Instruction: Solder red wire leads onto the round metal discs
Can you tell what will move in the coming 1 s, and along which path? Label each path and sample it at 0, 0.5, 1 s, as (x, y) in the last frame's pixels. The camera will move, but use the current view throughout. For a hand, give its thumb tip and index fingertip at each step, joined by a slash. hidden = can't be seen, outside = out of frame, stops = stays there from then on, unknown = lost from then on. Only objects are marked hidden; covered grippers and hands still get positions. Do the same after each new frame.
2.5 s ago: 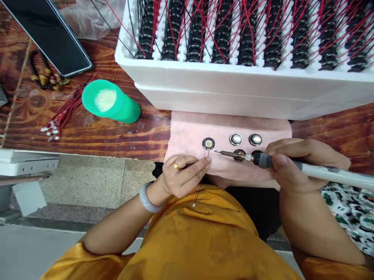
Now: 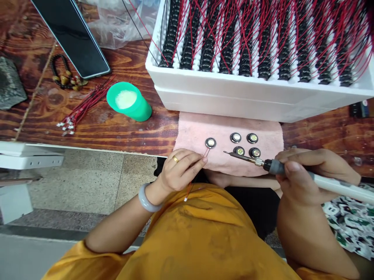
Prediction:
white and grey soldering iron: (307, 177) (296, 189) (264, 199)
red and black wire lead with white plug: (194, 176) (183, 166) (184, 164)
left hand: (200, 165)/(208, 162) (194, 156)/(195, 158) (193, 152)/(195, 155)
right hand: (279, 162)/(288, 171) (279, 174)/(279, 167) (237, 182)/(249, 179)

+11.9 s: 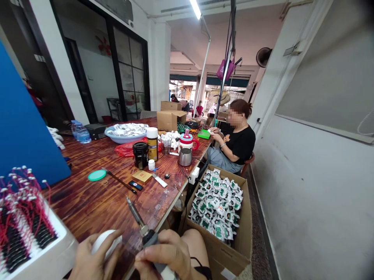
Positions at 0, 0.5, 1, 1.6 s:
small round white container: (107, 243) (109, 244) (118, 230) hidden
left hand: (119, 246)/(119, 233) (113, 243)/(114, 233) (115, 238)/(117, 221) (123, 209)/(114, 205)

